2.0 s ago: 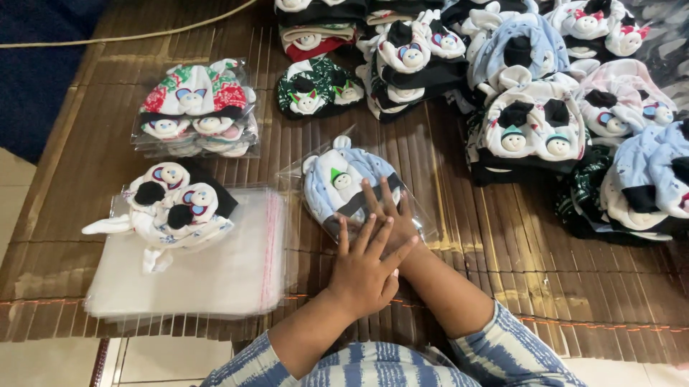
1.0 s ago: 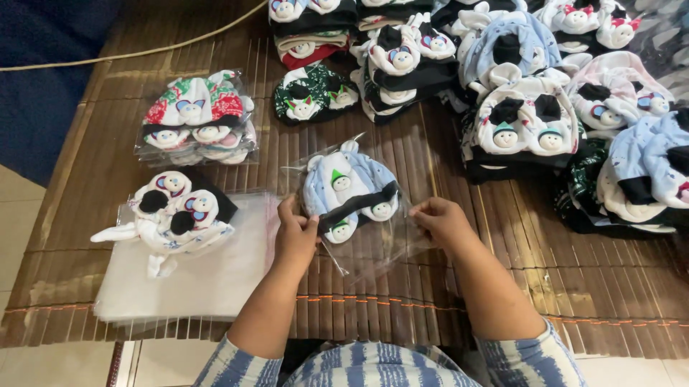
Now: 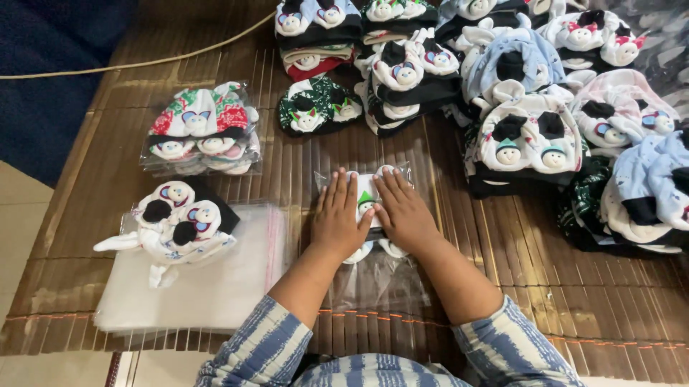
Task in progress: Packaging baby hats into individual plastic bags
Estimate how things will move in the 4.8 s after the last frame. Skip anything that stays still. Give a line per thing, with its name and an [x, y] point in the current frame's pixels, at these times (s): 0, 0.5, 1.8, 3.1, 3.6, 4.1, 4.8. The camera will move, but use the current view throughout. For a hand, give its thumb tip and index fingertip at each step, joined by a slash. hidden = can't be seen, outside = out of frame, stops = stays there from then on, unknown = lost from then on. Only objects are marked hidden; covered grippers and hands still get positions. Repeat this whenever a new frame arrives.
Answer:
left hand: [372, 212]/[353, 174] [371, 212]/[349, 177] [366, 208]/[344, 174] [331, 253]/[319, 260] [326, 257]/[324, 257] [336, 263]/[330, 260] [334, 260]/[331, 254]
right hand: [376, 204]/[375, 178] [374, 207]/[375, 175] [394, 198]/[386, 170] [439, 240]/[442, 243] [435, 249]/[436, 248] [433, 254]/[436, 246] [426, 259]/[428, 254]

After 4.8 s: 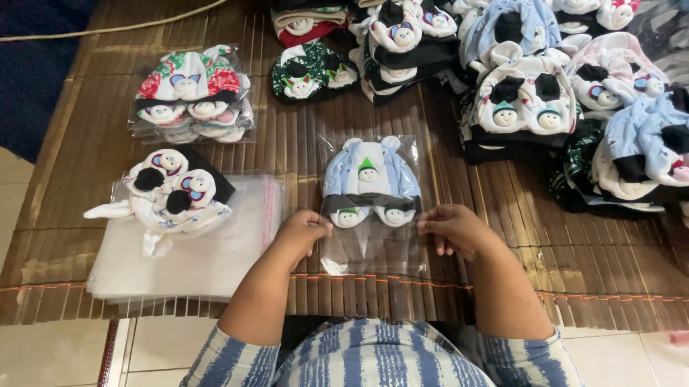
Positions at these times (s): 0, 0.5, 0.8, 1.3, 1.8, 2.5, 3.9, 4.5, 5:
light blue baby hat set in clear plastic bag: [371, 190] [371, 191] [371, 190] [372, 188] [374, 185] [385, 176] [384, 184] [385, 185] [389, 179]
left hand: [329, 229]/[325, 224] [327, 231]/[327, 228] [327, 230]/[325, 226] [323, 227]/[325, 224] [320, 222]/[325, 219] [331, 221]/[335, 214] [330, 219]/[329, 219] [329, 220]/[318, 201] [394, 162]/[394, 130]
right hand: [421, 226]/[423, 221] [424, 231]/[424, 228] [425, 228]/[424, 224] [424, 224]/[425, 222] [429, 221]/[429, 219] [444, 220]/[445, 215] [435, 231]/[435, 227] [445, 218]/[448, 205] [401, 161]/[409, 136]

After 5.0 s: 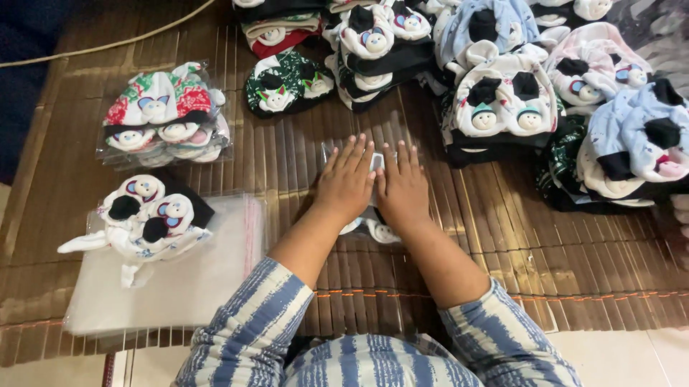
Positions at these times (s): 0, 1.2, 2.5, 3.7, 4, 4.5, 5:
left hand: [373, 174]/[370, 143] [372, 180]/[371, 150] [372, 182]/[370, 151] [301, 148]/[300, 133] [344, 163]/[344, 142] [364, 190]/[350, 156] [352, 172]/[339, 148]
right hand: [380, 173]/[387, 147] [376, 181]/[382, 153] [378, 181]/[382, 151] [380, 173]/[404, 146] [375, 183]/[386, 148] [367, 196]/[373, 164] [366, 192]/[374, 163]

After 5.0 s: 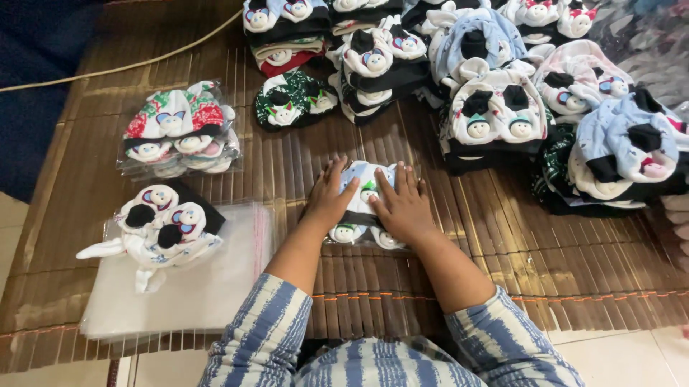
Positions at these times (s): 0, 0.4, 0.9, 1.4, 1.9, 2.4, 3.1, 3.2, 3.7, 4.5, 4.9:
light blue baby hat set in clear plastic bag: [369, 204] [364, 207] [362, 212] [370, 223] [367, 219] [189, 97] [169, 113] [173, 115] [177, 118] [170, 119] [170, 119]
green patterned baby hat with ears: [296, 99] [296, 99] [296, 99] [296, 99] [296, 99] [296, 99] [296, 99] [296, 99] [296, 99] [296, 92] [324, 132]
green baby bootie with bunny face: [281, 109] [281, 109] [281, 109] [281, 109] [281, 109] [281, 109] [281, 109] [281, 109] [281, 109] [278, 93] [304, 127]
green baby bootie with bunny face: [322, 98] [322, 98] [322, 98] [322, 98] [322, 98] [322, 98] [322, 98] [322, 98] [322, 98] [321, 93] [350, 135]
left hand: [359, 179]/[346, 157] [300, 200]/[299, 203] [317, 214]/[330, 227] [335, 220]/[325, 224] [329, 215]/[325, 209] [122, 104]/[122, 101] [218, 100]/[184, 72] [222, 109]/[191, 82] [220, 111]/[195, 90] [299, 112]/[304, 95] [322, 152]/[329, 134]
right hand: [371, 198]/[379, 171] [357, 260]/[349, 209] [356, 257]/[348, 215] [362, 285]/[348, 243] [381, 254]/[375, 216] [393, 237]/[395, 207] stops

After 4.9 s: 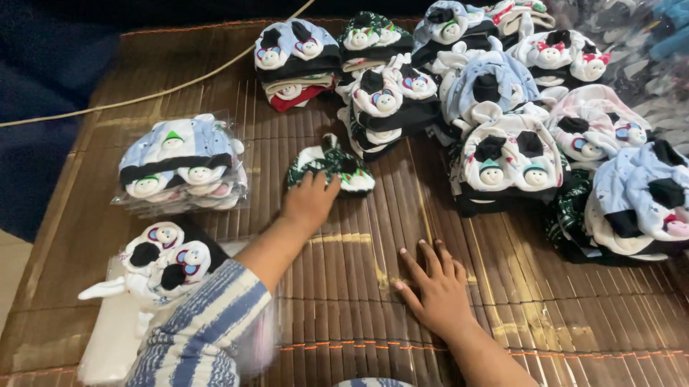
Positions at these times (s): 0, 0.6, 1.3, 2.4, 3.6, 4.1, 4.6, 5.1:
green patterned baby hat with ears: [329, 170] [375, 243] [372, 250] [382, 247] [367, 240] [369, 240] [370, 237] [375, 232]
green baby bootie with bunny face: [309, 170] [353, 258] [302, 251] [299, 269] stops
green baby bootie with bunny face: [355, 176] [402, 263] [437, 244] [439, 271] [439, 271] [437, 250] [466, 253] [384, 268]
left hand: [327, 192]/[334, 174] [374, 280]/[379, 253] [313, 287]/[314, 254] [348, 235]/[335, 223] [336, 257]/[341, 258] [382, 262]/[388, 252] [372, 259]/[378, 250] [379, 230]/[379, 223]
right hand: [398, 286]/[404, 250] [405, 287]/[394, 266] [434, 275]/[430, 250] [434, 238]/[419, 222] [402, 278]/[392, 258] [433, 278]/[426, 240] [470, 252]/[468, 227] [379, 285]/[363, 265]

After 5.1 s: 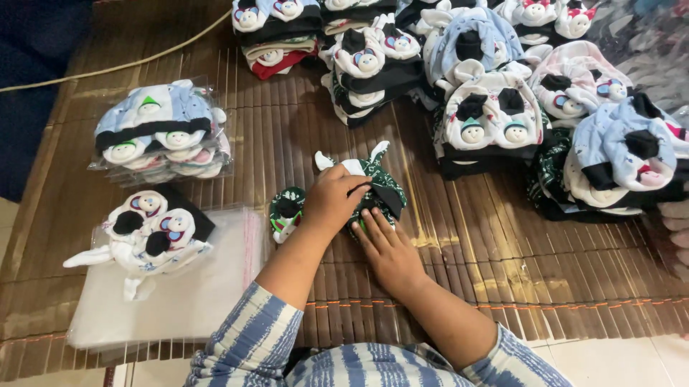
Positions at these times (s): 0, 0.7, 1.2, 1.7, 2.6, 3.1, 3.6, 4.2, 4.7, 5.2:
green baby bootie with bunny face: [286, 214] [286, 214] [286, 214] [280, 210] [398, 189] [393, 201] [342, 211] [350, 224] [346, 223] [350, 227]
green baby bootie with bunny face: [368, 214] [391, 219] [387, 226] [392, 225] [392, 225] [392, 225] [392, 225] [392, 225] [392, 225] [380, 227]
left hand: [366, 188]/[367, 181] [367, 212]/[375, 206] [354, 223]/[361, 204] [363, 225]/[370, 203] [358, 225]/[362, 210] [340, 218]/[343, 216] [330, 209]/[332, 205] [337, 209]/[341, 202] [321, 220]/[333, 208] [329, 227]/[333, 214]
right hand: [367, 241]/[351, 221] [391, 234]/[386, 218] [404, 229]/[393, 205] [293, 254]/[271, 215] [410, 206]/[404, 173] [398, 223]/[392, 187] [351, 239]/[334, 215] [354, 241]/[345, 217] [343, 240]/[340, 222] [385, 227]/[370, 207]

